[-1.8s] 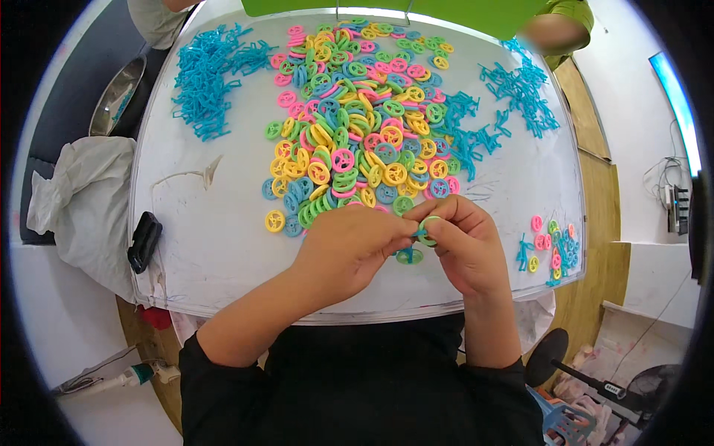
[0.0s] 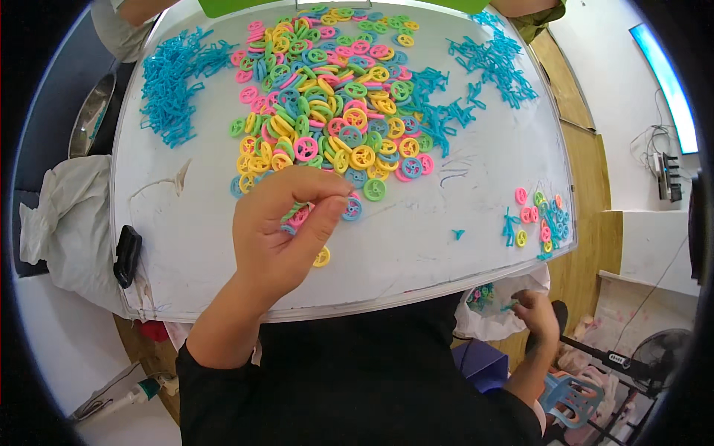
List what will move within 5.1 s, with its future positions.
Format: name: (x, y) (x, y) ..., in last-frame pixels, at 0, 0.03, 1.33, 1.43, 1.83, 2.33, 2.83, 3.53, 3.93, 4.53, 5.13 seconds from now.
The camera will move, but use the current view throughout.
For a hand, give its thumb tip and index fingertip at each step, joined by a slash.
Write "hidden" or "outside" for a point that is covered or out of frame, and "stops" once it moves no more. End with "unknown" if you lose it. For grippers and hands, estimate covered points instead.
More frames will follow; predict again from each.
blue toy bike frame: hidden hidden (469, 120) (467, 118) (386, 236) (289, 144) (360, 189) (372, 210) (362, 213) (376, 215) (404, 266)
green toy wheel: (375, 190) (375, 190) (375, 190) (375, 190) (375, 190) (375, 190) (403, 199) (393, 194) (388, 204) (394, 208) (407, 250)
left hand: (337, 203)/(340, 188) (336, 202)/(340, 188) (331, 185)/(330, 174) (325, 183)/(322, 168) (379, 244)/(389, 211) (297, 162)/(287, 139) (352, 200)/(348, 177) (369, 223)/(371, 188) (370, 227)/(368, 189) (378, 237)/(374, 199) (374, 272)/(385, 261)
right hand: (514, 311)/(515, 300) (513, 308)/(516, 297) (477, 135)/(467, 113) (476, 138)/(468, 116) (396, 231)/(394, 207) (392, 199)/(382, 174) (397, 207)/(390, 185) (403, 184)/(398, 185) (400, 205)/(391, 179) (399, 215)/(387, 191) (414, 229)/(396, 228)

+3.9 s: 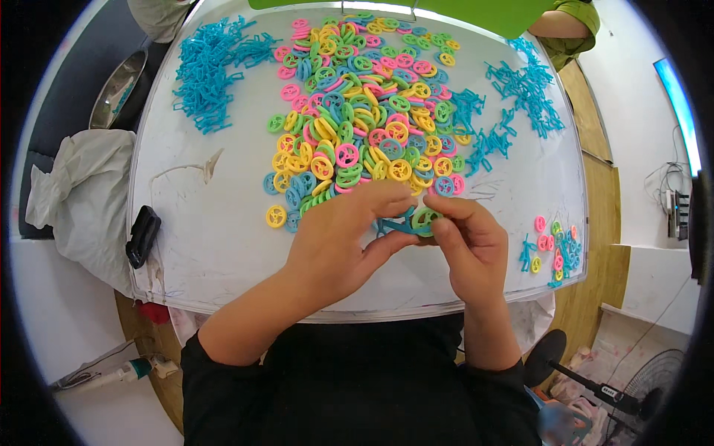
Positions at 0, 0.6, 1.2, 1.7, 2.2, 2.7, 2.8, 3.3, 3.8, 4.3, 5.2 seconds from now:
blue toy bike frame: (397, 226) (410, 230) (432, 282) (402, 220) (401, 221) (406, 227) (408, 228) (416, 226) (407, 236) (465, 264) hidden
green toy wheel: (425, 221) (429, 225) (438, 267) (417, 233) (412, 240) (422, 249) (422, 247) (401, 243) (400, 251) (452, 254) hidden
green toy wheel: (457, 164) (457, 164) (457, 164) (457, 164) (457, 167) (426, 213) (431, 212) (429, 216) (425, 226) (489, 256) hidden
left hand: (402, 240)/(408, 204) (409, 251)/(410, 213) (404, 284)/(420, 276) (389, 224)/(402, 200) (387, 216)/(394, 196) (400, 223)/(407, 207) (401, 224)/(407, 207) (398, 230)/(403, 216) (405, 233)/(405, 218) (417, 269)/(423, 237) (358, 200)/(367, 196)
right hand: (435, 223)/(429, 196) (432, 232)/(422, 207) (445, 247)/(425, 243) (476, 167)/(476, 152) (465, 172)/(463, 157) (434, 210)/(426, 204) (435, 206)/(429, 204) (433, 221)/(430, 191) (420, 236)/(426, 197) (490, 274)/(483, 250) (496, 188)/(503, 179)

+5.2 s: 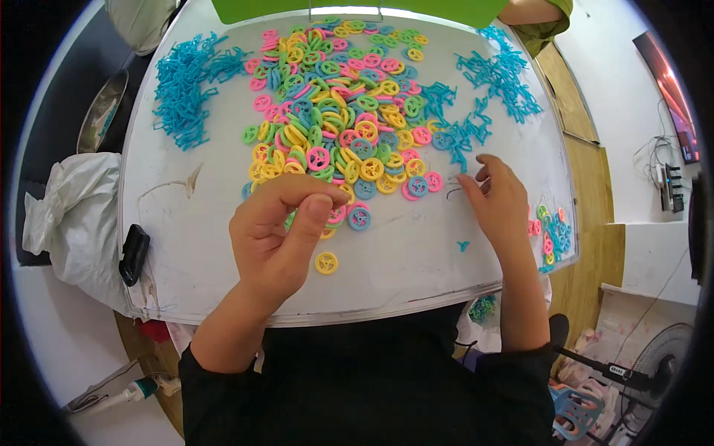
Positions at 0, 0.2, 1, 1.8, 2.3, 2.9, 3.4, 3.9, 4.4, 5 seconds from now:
blue toy bike frame: (461, 163) (463, 165) (395, 256) (335, 179) (382, 214) (381, 223) (377, 233) (406, 230) (370, 260) (351, 197)
blue toy wheel: (417, 186) (417, 186) (417, 186) (419, 191) (402, 216) (404, 213) (398, 229) (427, 240) (406, 228) (372, 210)
left hand: (324, 200)/(334, 196) (309, 190)/(322, 187) (394, 275)/(403, 244) (338, 196)/(332, 172) (378, 231)/(384, 207) (381, 233)/(385, 205) (387, 249)/(383, 209) (400, 269)/(406, 240) (389, 282)/(406, 269) (337, 203)/(337, 182)
right hand: (474, 177)/(481, 167) (474, 172)/(482, 165) (419, 266)/(411, 258) (419, 199)/(432, 186) (411, 213)/(400, 206) (412, 210)/(407, 193) (404, 246)/(396, 208) (436, 234)/(422, 220) (417, 252)/(394, 255) (410, 177)/(400, 166)

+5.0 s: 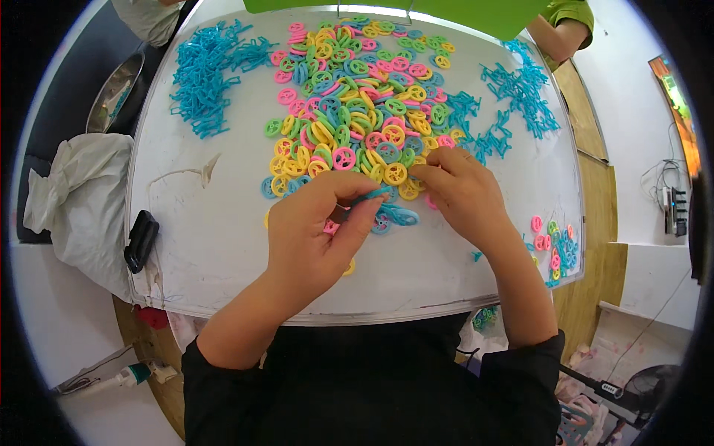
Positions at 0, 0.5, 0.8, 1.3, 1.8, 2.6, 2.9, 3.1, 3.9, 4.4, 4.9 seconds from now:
blue toy bike frame: (383, 202) (397, 219) (403, 227) (416, 224) (408, 233) (437, 253) (522, 326) hidden hidden hidden hidden
blue toy wheel: (404, 217) (410, 238) (417, 247) (416, 242) (402, 254) (427, 264) hidden hidden hidden hidden hidden
blue toy wheel: hidden (448, 191) (430, 212) (426, 211) (429, 227) (456, 245) (532, 320) hidden hidden hidden hidden
blue toy bike frame: hidden hidden hidden hidden hidden hidden hidden hidden (488, 171) (506, 180) (507, 186)
blue toy bike frame: hidden hidden hidden hidden hidden hidden hidden hidden hidden (484, 189) (492, 175)
tangled blue toy bike frames: hidden hidden hidden hidden hidden hidden hidden hidden (498, 157) (495, 177) (496, 174)
left hand: (364, 206)/(366, 185) (389, 218)/(392, 200) (393, 225)/(399, 210) (403, 233)/(410, 218) (401, 238)/(402, 222) (419, 282)/(425, 243) (379, 229)/(386, 212) (368, 215)/(376, 205) (370, 209)/(374, 202) (374, 211)/(382, 206) (378, 214)/(387, 210)
right hand: (432, 185)/(424, 173) (451, 196)/(446, 180) (434, 217)/(427, 203) (429, 204)/(426, 200) (421, 242)/(427, 199) (468, 252)/(459, 233) (536, 326)/(535, 315) (521, 325)/(526, 317) (493, 197)/(488, 188) (522, 180)/(518, 164) (526, 186)/(521, 178)

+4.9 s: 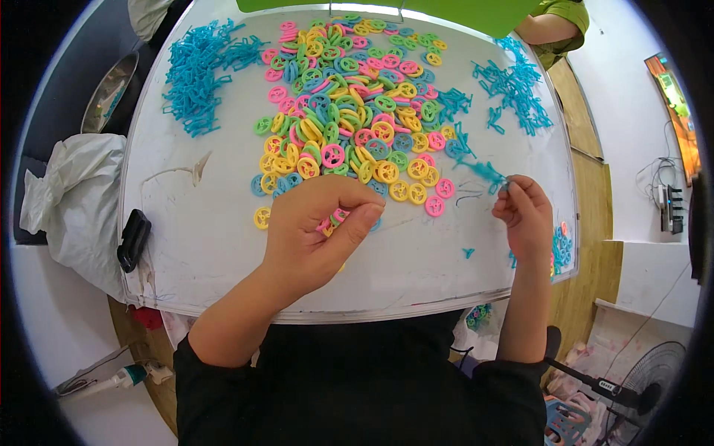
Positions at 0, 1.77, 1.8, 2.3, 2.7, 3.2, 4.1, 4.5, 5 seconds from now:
blue toy bike frame: (498, 183) (481, 209) (485, 205) (410, 255) (402, 239) (369, 195) (392, 218) (393, 230) (391, 239)
yellow toy wheel: (417, 193) (417, 193) (417, 193) (417, 193) (417, 193) (420, 193) (419, 211) (416, 226) (414, 235)
blue toy bike frame: (483, 172) (424, 231) (426, 234) (420, 250) (414, 265) stops
left hand: (365, 211)/(374, 206) (394, 254)/(401, 240) (397, 261)/(405, 246) (395, 259)/(409, 225) (388, 259)/(396, 237) (367, 208)/(370, 187) (388, 235)/(394, 219) (393, 239)/(398, 204) (398, 255)/(399, 216)
right hand: (518, 182)/(512, 174) (470, 228)/(482, 215) (477, 227)/(488, 213) (442, 266)/(435, 259) (438, 228)/(439, 203) (431, 201)/(429, 185) (424, 208)/(421, 204) (420, 229)/(417, 200) (416, 254)/(409, 214)

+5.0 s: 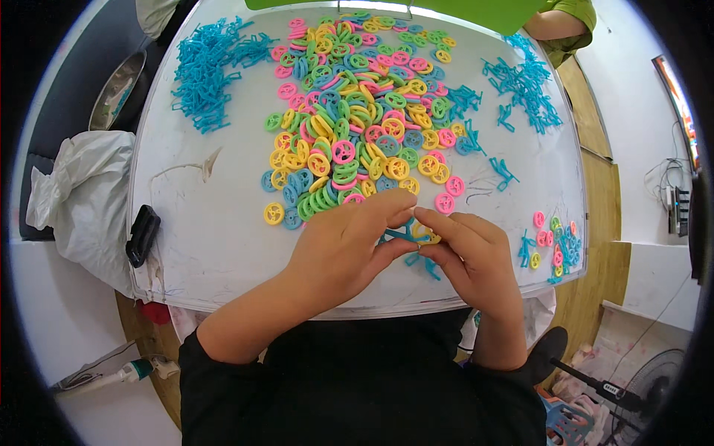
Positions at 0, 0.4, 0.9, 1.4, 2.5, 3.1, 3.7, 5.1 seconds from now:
blue toy bike frame: (402, 235) (398, 235) (406, 234) (423, 280) (410, 234) (413, 221) (405, 233) hidden
yellow toy wheel: (425, 232) (423, 239) (428, 230) (438, 268) (425, 255) (413, 234) (401, 258) hidden
yellow toy wheel: (440, 173) (440, 173) (440, 173) (440, 173) (427, 216) (425, 213) (426, 224) hidden
left hand: (408, 252)/(410, 213) (405, 250)/(406, 218) (409, 254)/(411, 210) (400, 272)/(426, 264) (398, 227)/(402, 212) (397, 227)/(398, 214) (403, 232)/(403, 221) (376, 207)/(382, 196)
right hand: (427, 251)/(421, 211) (422, 256)/(417, 219) (438, 229)/(427, 208) (445, 251)/(424, 247) (432, 214)/(425, 204) (430, 210)/(428, 190) (418, 243)/(423, 199) (453, 287)/(461, 276)

